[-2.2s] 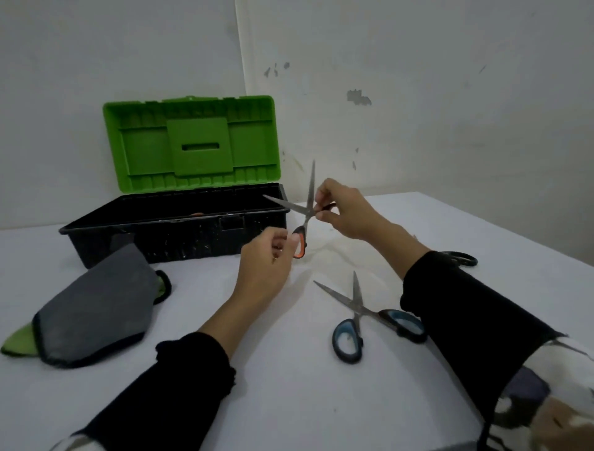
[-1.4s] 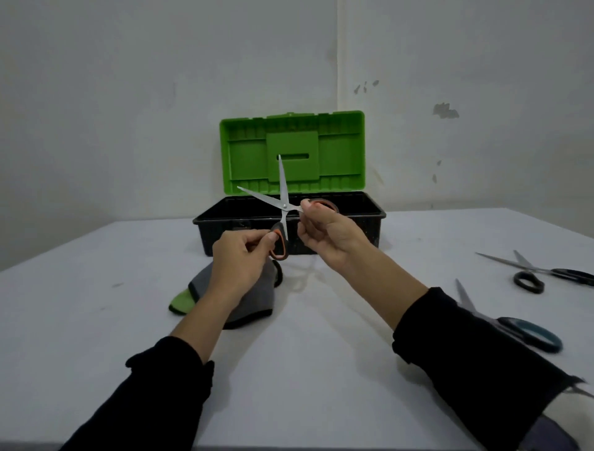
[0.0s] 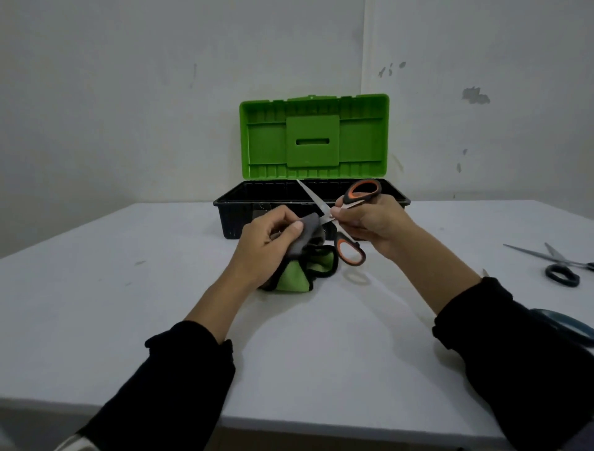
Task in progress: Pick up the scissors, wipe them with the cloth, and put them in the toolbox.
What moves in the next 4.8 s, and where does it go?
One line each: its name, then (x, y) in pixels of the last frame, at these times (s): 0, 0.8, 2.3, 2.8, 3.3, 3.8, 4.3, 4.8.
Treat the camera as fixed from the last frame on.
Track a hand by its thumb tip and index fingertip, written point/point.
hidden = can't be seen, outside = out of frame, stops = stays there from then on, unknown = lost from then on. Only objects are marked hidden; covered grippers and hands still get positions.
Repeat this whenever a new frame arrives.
orange and black handled scissors: (330, 217) (307, 214) (350, 222) (333, 227) (325, 225) (325, 224) (327, 221) (336, 235)
gray and green cloth: (299, 256) (289, 265) (282, 253) (298, 265) (291, 273) stops
left hand: (300, 222)/(301, 234) (305, 220)/(293, 220) (270, 210)/(264, 211) (291, 220)/(309, 214) (316, 229)/(308, 226) (316, 227)/(309, 217) (314, 223)/(309, 219) (295, 222)/(296, 220)
right hand: (329, 214)/(335, 206) (305, 213)/(305, 208) (344, 209)/(343, 212) (325, 213)/(338, 219) (311, 215)/(319, 218) (315, 212)/(320, 214) (321, 208)/(326, 210) (341, 226)/(339, 226)

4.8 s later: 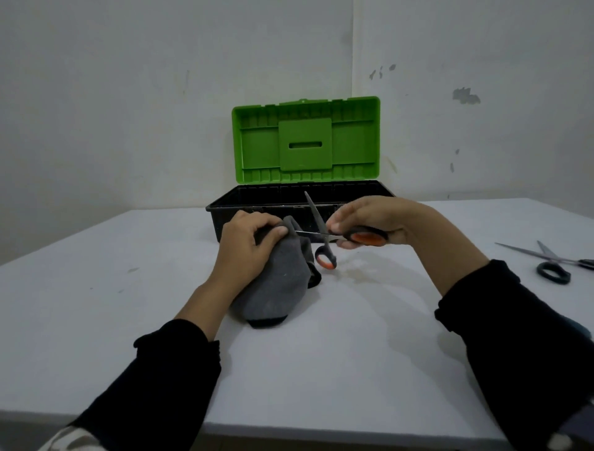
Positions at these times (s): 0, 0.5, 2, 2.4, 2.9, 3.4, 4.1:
orange and black handled scissors: (327, 237) (311, 215) (314, 211) (327, 218) (335, 219) (339, 211) (330, 227)
gray and green cloth: (277, 277) (273, 265) (270, 270) (264, 263) (269, 272) (273, 273) (270, 264)
left hand: (285, 226)/(286, 224) (271, 211)/(271, 213) (284, 225)/(278, 223) (259, 213)/(261, 212) (286, 228)/(291, 219) (288, 230)/(293, 227) (272, 212)/(280, 216)
right hand: (331, 229)/(329, 229) (314, 216)/(316, 216) (315, 205)/(313, 207) (322, 207)/(327, 214) (323, 204)/(335, 214) (326, 193)/(340, 201) (321, 212)/(331, 221)

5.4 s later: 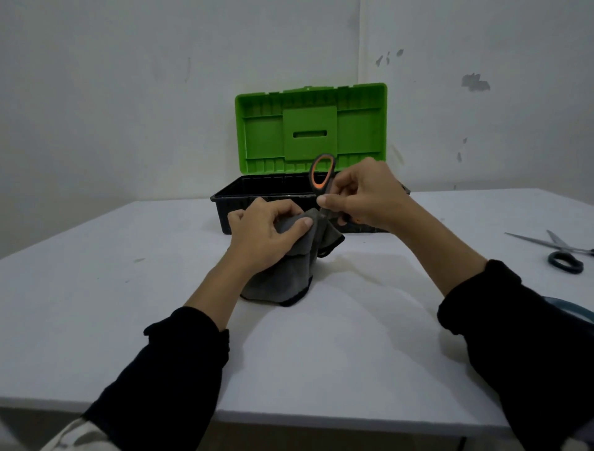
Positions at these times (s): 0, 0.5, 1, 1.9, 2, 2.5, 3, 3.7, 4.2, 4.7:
orange and black handled scissors: (328, 210) (355, 201) (318, 178) (294, 175) (294, 175) (346, 171) (341, 200) hidden hidden hidden
blue and black handled scissors: (569, 309) (569, 309) (569, 309) (569, 309) (569, 309) (569, 309) (569, 309) (569, 309) outside outside
gray and green cloth: (288, 265) (279, 272) (269, 264) stops
left hand: (311, 216)/(306, 220) (295, 239)/(291, 235) (323, 207)/(316, 227) (297, 197)/(305, 205) (299, 197)/(306, 203) (359, 238)/(360, 231) (363, 236)/(365, 236) (416, 269)/(424, 265) (427, 277)/(427, 282) (458, 285)/(448, 292)
right hand: (317, 198)/(330, 210) (353, 192)/(363, 187) (343, 164)/(344, 171) (313, 200)/(320, 192) (313, 200)/(321, 194) (370, 175)/(373, 178) (367, 198)/(367, 195) (457, 227)/(449, 232) (498, 294)/(510, 280) (471, 253)/(488, 249)

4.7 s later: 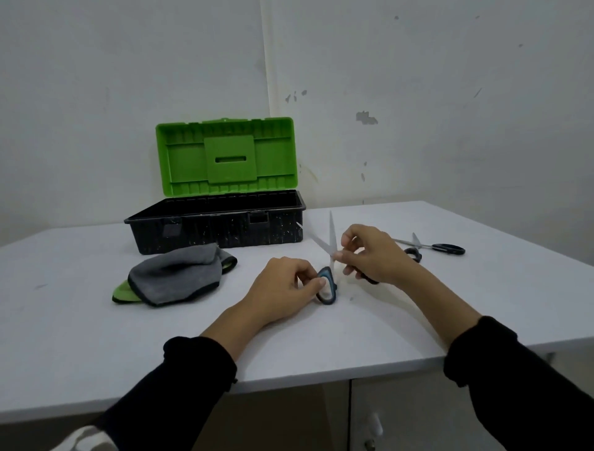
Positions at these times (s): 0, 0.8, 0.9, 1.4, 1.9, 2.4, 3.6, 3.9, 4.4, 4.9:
blue and black handled scissors: (333, 255) (250, 210) (244, 212) (241, 220) (241, 229) (233, 226) (238, 228) (237, 228) (245, 219) (242, 237)
gray and green cloth: (175, 275) (175, 275) (175, 275) (191, 263) (192, 270) (197, 269) (197, 271) (201, 271) (197, 270) (183, 259)
left hand: (322, 278)/(317, 284) (228, 220)/(232, 221) (222, 226)/(228, 228) (183, 222)/(184, 227) (209, 233)/(217, 243) (218, 233)/(219, 227) (219, 234)/(222, 228) (218, 236)/(225, 229) (210, 233)/(215, 229) (184, 215)/(186, 214)
right hand: (332, 252)/(343, 248) (248, 211)/(257, 212) (243, 213)/(253, 213) (242, 217)/(245, 211) (241, 225)/(241, 215) (232, 223)/(235, 218) (236, 219)/(240, 220) (237, 221)/(240, 220) (246, 211)/(249, 211) (235, 227)/(238, 229)

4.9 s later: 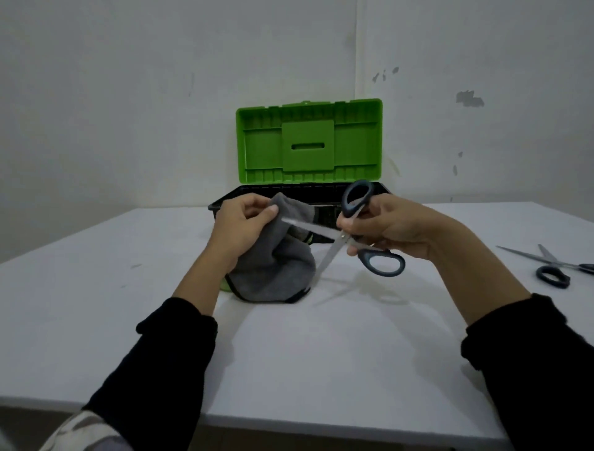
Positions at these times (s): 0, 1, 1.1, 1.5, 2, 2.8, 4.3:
blue and black handled scissors: (344, 237) (337, 238) (332, 236) (342, 230) (342, 233) (319, 225) (353, 208)
gray and green cloth: (274, 255) (289, 272) (291, 274) (287, 269) (284, 259) (281, 260) (268, 254)
left hand: (275, 206)/(277, 205) (320, 238)/(320, 236) (323, 236)/(324, 233) (307, 234)/(311, 233) (290, 218)/(295, 225) (297, 217)/(303, 214) (273, 209)/(278, 207)
right hand: (337, 224)/(340, 227) (335, 224)/(346, 224) (325, 227)/(338, 226) (339, 217)/(347, 219) (347, 223)/(338, 229) (322, 227)/(323, 223) (352, 194)/(353, 206)

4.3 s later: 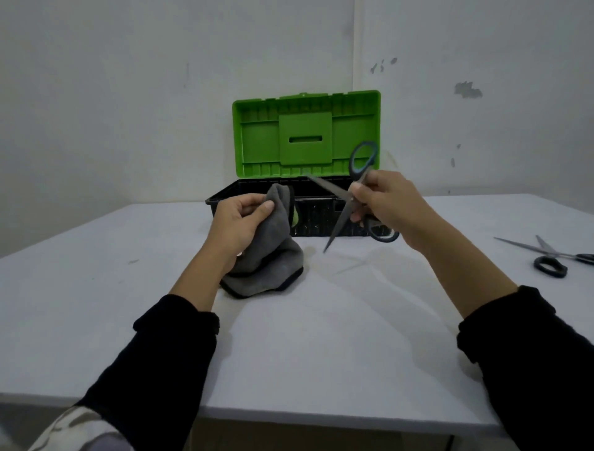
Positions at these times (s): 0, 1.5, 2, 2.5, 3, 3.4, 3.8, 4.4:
blue and black handled scissors: (353, 200) (324, 228) (357, 225) (339, 200) (309, 182) (309, 181) (315, 180) (337, 201)
gray and green cloth: (267, 247) (281, 269) (273, 258) (281, 269) (276, 264) stops
left hand: (272, 202)/(276, 200) (320, 222)/(318, 229) (291, 224)/(288, 222) (312, 227)/(320, 234) (308, 216)/(308, 223) (310, 209)/(311, 215) (314, 210)/(317, 213) (351, 241)/(348, 247)
right hand: (352, 186)/(353, 198) (323, 207)/(332, 223) (355, 213)/(362, 210) (352, 192)/(367, 186) (331, 195)/(330, 209) (321, 207)/(327, 205) (329, 209)/(334, 213) (358, 196)/(358, 196)

